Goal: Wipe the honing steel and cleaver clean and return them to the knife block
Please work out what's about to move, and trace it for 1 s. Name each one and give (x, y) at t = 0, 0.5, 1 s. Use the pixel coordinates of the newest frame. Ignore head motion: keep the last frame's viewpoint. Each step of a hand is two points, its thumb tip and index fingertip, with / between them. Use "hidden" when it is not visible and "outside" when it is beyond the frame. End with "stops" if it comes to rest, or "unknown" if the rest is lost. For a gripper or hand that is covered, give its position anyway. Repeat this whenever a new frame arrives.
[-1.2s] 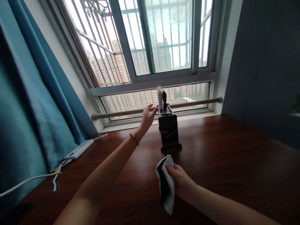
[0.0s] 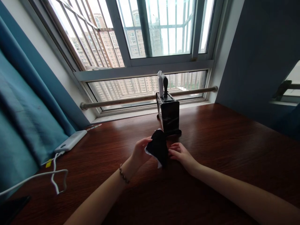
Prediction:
white and black cleaning cloth: (158, 148) (163, 145) (168, 162)
left hand: (153, 140)/(156, 140) (148, 137)/(151, 136) (154, 140)/(155, 137)
right hand: (169, 150)/(172, 146) (178, 140)/(175, 138) (170, 158)/(168, 158)

